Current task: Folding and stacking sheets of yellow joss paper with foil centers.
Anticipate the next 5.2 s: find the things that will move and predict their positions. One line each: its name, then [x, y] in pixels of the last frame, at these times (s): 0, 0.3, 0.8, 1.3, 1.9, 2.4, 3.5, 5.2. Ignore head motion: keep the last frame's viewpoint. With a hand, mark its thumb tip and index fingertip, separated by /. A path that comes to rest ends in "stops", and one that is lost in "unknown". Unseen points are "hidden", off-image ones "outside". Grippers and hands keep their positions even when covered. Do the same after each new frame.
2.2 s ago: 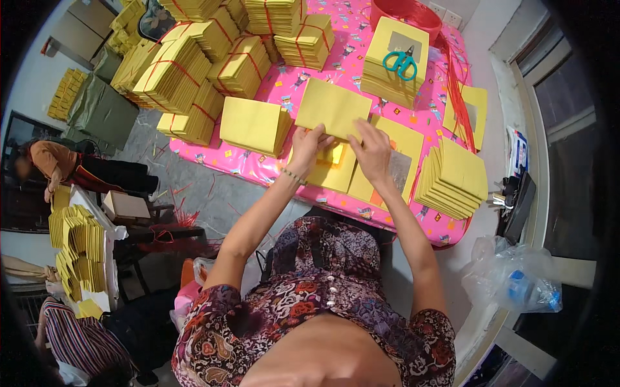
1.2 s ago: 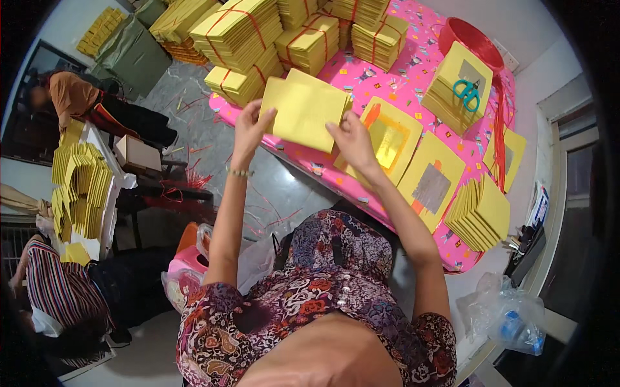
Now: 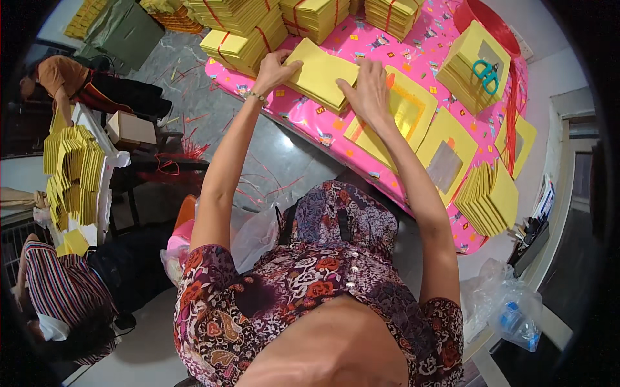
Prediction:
yellow joss paper sheets with foil center: [401, 116] [401, 116] [401, 116] [401, 116] [397, 115] [395, 117] [394, 115] [400, 95]
left hand: [300, 63]/[294, 56] [302, 64]/[295, 57] [308, 69]/[322, 61] [304, 68]/[320, 55] [350, 130]/[361, 110] [353, 126]/[360, 120] [353, 136]/[358, 124] [402, 133]/[412, 104]
right hand: [344, 79]/[364, 65] [326, 95]/[342, 71] [332, 95]/[345, 74] [387, 167]/[397, 143] [401, 147]/[401, 147] [392, 158]/[400, 143] [396, 154]/[404, 146] [404, 91]/[412, 83]

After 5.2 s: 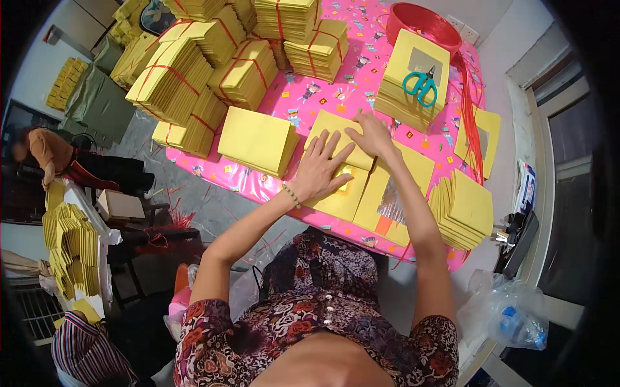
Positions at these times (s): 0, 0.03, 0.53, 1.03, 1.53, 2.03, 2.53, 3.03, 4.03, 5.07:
yellow joss paper sheets with foil center: [340, 138] [340, 138] [339, 138] [343, 140] [343, 137] [344, 137] [345, 135] [345, 127] [261, 129] [266, 131]
left hand: [351, 176]/[353, 144] [351, 176]/[353, 144] [349, 175]/[351, 145] [349, 176]/[350, 146] [342, 173]/[349, 145] [339, 172]/[341, 141] [334, 153]/[331, 132] [335, 132]/[333, 131] [237, 131]/[229, 127] [242, 135]/[229, 131]
right hand: [348, 131]/[355, 119] [347, 131]/[355, 119] [349, 137]/[357, 121] [350, 178]/[358, 153] [338, 193]/[347, 159] [339, 190]/[347, 158] [349, 161]/[352, 148] [356, 159]/[360, 144] [281, 131]/[297, 119] [304, 141]/[321, 124]

